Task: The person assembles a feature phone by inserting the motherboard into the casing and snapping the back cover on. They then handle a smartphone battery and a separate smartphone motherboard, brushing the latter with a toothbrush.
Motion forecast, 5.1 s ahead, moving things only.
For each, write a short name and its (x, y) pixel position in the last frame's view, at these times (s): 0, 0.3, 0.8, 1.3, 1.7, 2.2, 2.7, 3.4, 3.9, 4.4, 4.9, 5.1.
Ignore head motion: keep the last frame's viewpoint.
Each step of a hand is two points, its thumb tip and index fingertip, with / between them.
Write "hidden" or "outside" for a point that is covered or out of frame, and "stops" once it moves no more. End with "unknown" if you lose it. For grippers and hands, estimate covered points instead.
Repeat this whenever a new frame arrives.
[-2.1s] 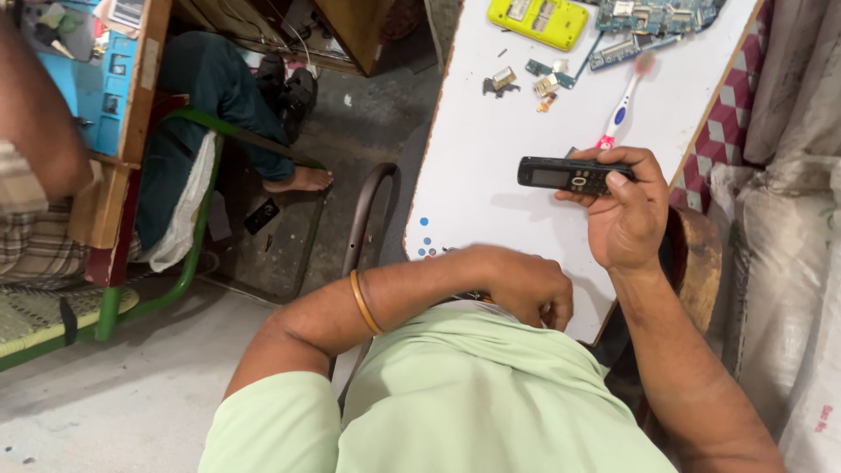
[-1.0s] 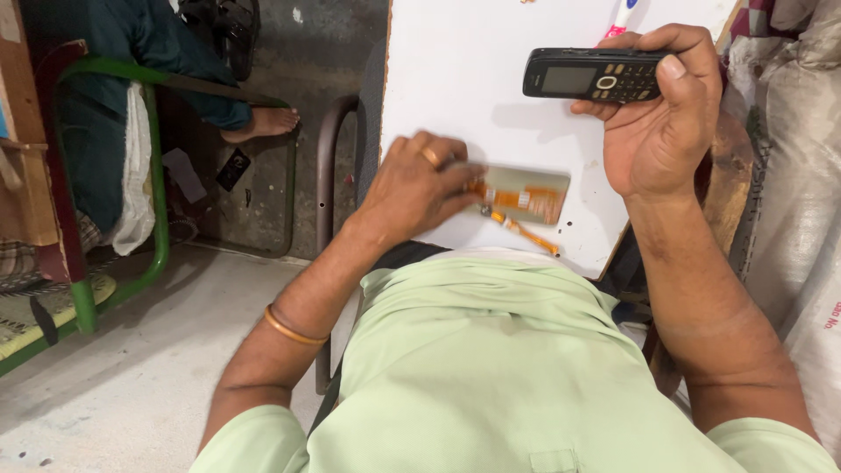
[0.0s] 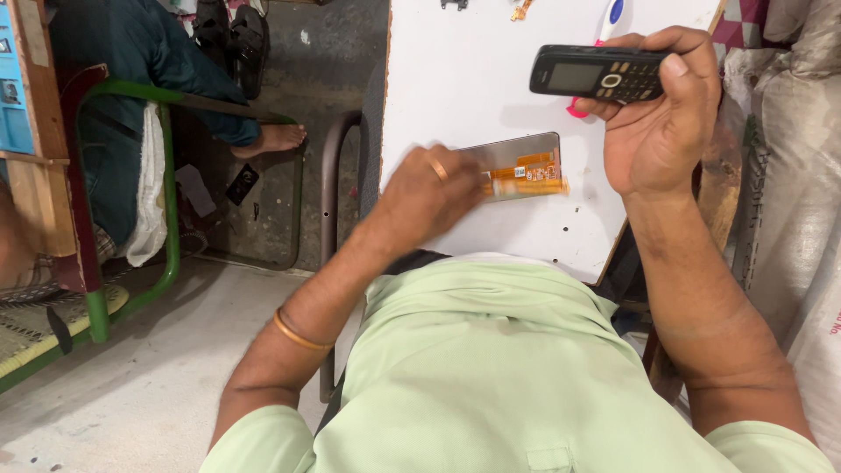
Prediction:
black feature phone: (599, 74) (599, 68) (574, 89) (572, 98) (569, 95) (564, 89) (566, 90) (555, 99) (525, 109) (525, 101) (502, 80) (503, 81)
smartphone display panel with orange flex cable: (499, 167) (499, 167) (500, 189) (501, 199) (519, 190) (522, 171) (518, 162) (506, 175) (500, 165) stops
small orange screwdriver: (518, 187) (503, 134) (502, 125) stops
left hand: (488, 196)/(484, 184) (485, 174)/(485, 143) (475, 211)/(466, 203) (500, 235)/(482, 184) (492, 226)/(517, 173) (505, 215)/(521, 154) (496, 195)/(513, 149) (507, 165)/(487, 131) (471, 109)/(479, 91) (468, 102)/(478, 86) (468, 15)/(487, 46) (466, 7)/(482, 66)
right hand: (674, 49)/(652, 37) (676, 47)/(655, 39) (645, 67)/(621, 51) (639, 72)/(616, 60) (633, 68)/(609, 47) (628, 62)/(604, 46) (631, 64)/(607, 49) (620, 62)/(596, 46) (588, 80)/(551, 61) (592, 83)/(555, 75) (510, 136)/(507, 126) (510, 135)/(503, 120)

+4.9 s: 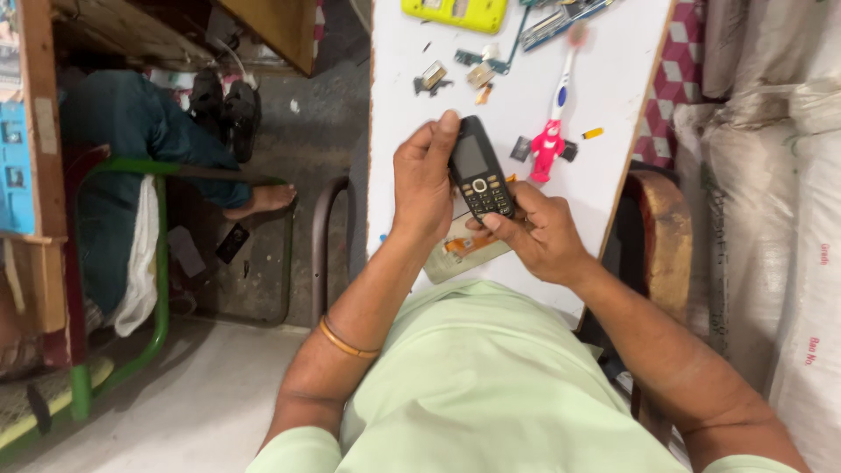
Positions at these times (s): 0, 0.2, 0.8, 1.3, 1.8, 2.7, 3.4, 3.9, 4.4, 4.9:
black feature phone: (478, 171) (477, 174) (507, 172) (518, 172) (532, 163) (521, 169) (507, 170) (502, 165) (513, 177) (504, 203)
left hand: (444, 121)/(463, 143) (442, 118)/(460, 160) (505, 162)/(489, 191) (529, 187)/(500, 200) (510, 169)/(522, 154) (511, 178)/(503, 146) (507, 174)/(477, 109) (503, 162)/(469, 112) (475, 148)/(490, 129) (488, 168)/(496, 163)
right hand: (490, 218)/(487, 208) (489, 219)/(482, 204) (515, 201)/(501, 229) (539, 181)/(513, 197) (550, 175)/(518, 182) (545, 167)/(508, 172) (534, 174)/(501, 156) (491, 204)/(512, 141) (524, 197)/(515, 163) (523, 222)/(508, 193)

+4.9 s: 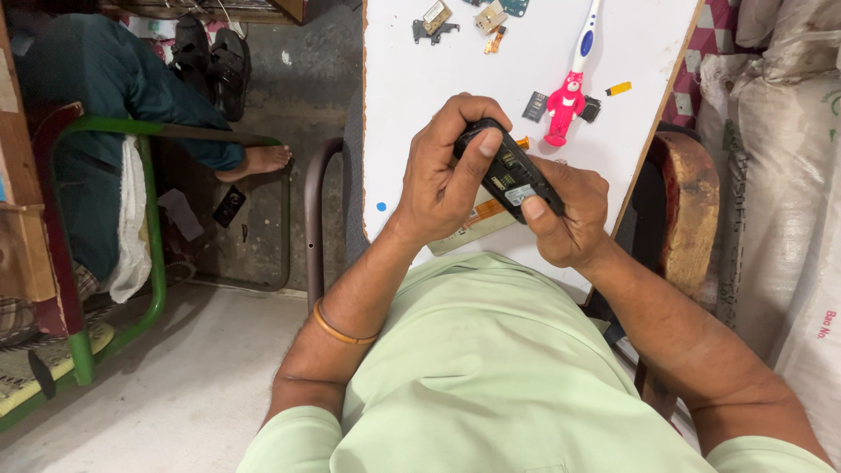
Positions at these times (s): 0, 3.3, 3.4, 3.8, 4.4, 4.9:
black feature phone: (510, 172) outside outside stops
blue smartphone motherboard: hidden outside outside outside (479, 61) (418, 138)
right hand: (531, 195)/(515, 161) outside outside outside (476, 114)/(514, 23) (446, 173)/(472, 120)

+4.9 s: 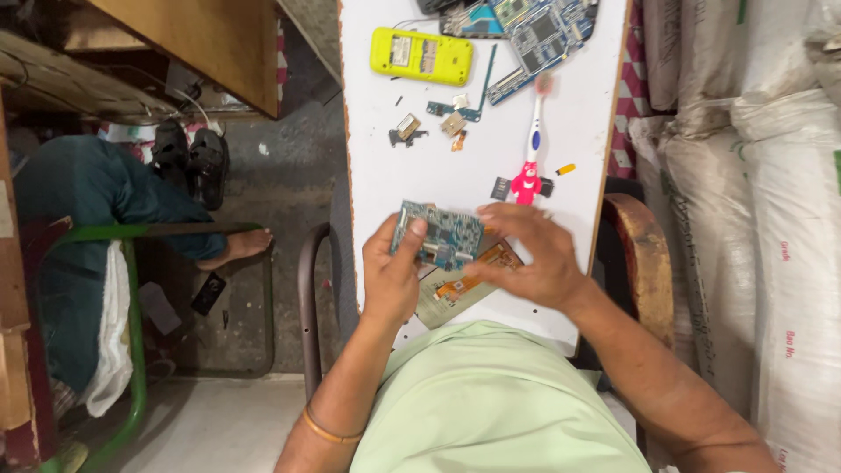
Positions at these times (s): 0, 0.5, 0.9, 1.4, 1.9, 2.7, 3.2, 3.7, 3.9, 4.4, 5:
small orange screwdriver: (441, 227) (441, 227) (462, 250) (479, 264) stops
blue smartphone motherboard: (439, 236) (397, 180) (399, 179) (403, 176) (412, 178) (400, 177) (437, 204) (491, 199) (475, 202) (470, 189) (472, 197)
left hand: (421, 224)/(433, 216) (360, 168)/(375, 154) (373, 174)/(372, 145) (403, 189)/(355, 139) (417, 197)/(394, 151) (409, 198)/(351, 139) (425, 222)/(425, 181) (456, 217)/(457, 195) (440, 205)/(445, 187) (428, 195)/(439, 190) (423, 194)/(440, 190)
right hand: (468, 265)/(489, 219) (462, 243)/(468, 228) (484, 263)/(474, 249) (505, 244)/(503, 239) (508, 268)/(498, 263) (517, 460)/(530, 460) (478, 241)/(492, 195) (500, 210)/(522, 166) (501, 213)/(517, 177) (506, 209)/(525, 149) (500, 221)/(517, 154)

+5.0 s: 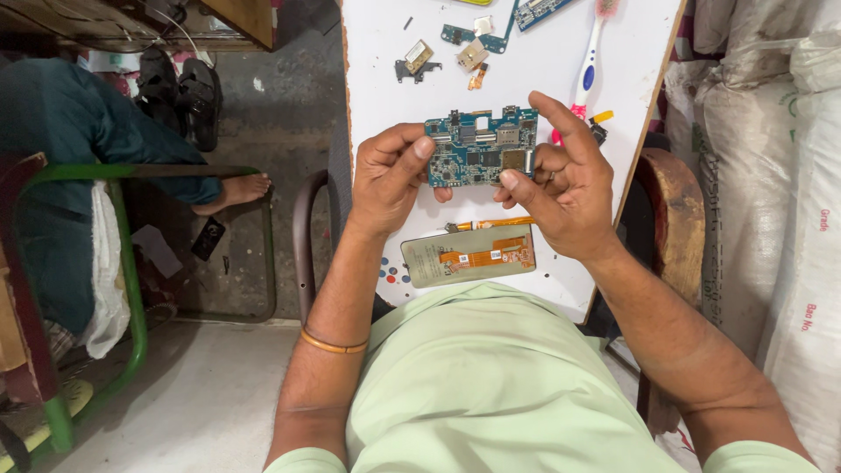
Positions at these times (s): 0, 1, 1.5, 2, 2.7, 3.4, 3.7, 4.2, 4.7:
right hand: (510, 176)/(537, 98) (497, 202)/(528, 116) (505, 197)/(536, 116) (504, 189)/(538, 111) (503, 183)/(538, 125) (537, 169)/(534, 113) (529, 174)/(534, 114) (526, 180)/(530, 123) (532, 177)/(532, 124)

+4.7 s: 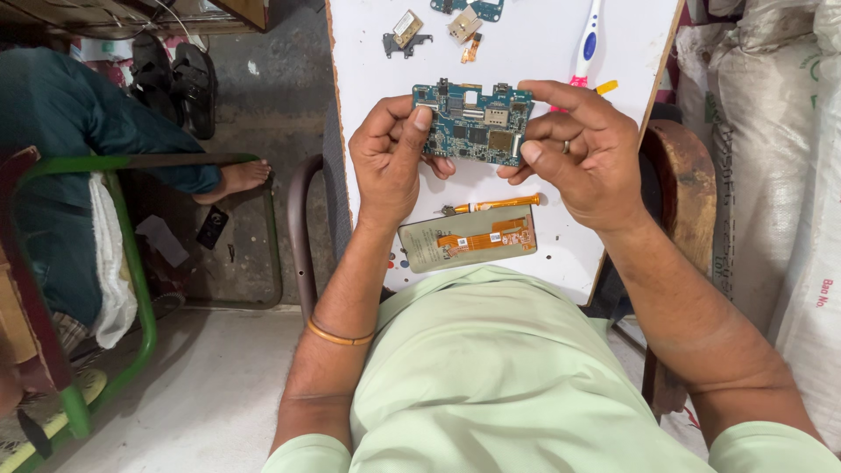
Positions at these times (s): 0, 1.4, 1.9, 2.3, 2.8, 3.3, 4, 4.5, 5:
blue smartphone motherboard: (472, 124) (509, 134) (476, 126) (473, 123) (482, 118) (481, 124) (486, 124) (470, 125) (469, 135)
left hand: (423, 116)/(433, 107) (460, 149)/(465, 138) (429, 120)/(435, 98) (418, 119)/(425, 73) (420, 121)/(432, 91) (430, 120)/(441, 100) (439, 132)/(443, 90) (416, 126)/(430, 149) (414, 126)/(427, 151)
right hand: (528, 145)/(528, 89) (517, 138)/(536, 113) (514, 159)/(523, 74) (532, 151)/(520, 74) (531, 145)/(532, 79) (531, 145)/(533, 84) (539, 144)/(544, 79) (502, 176)/(523, 83) (491, 194)/(500, 95)

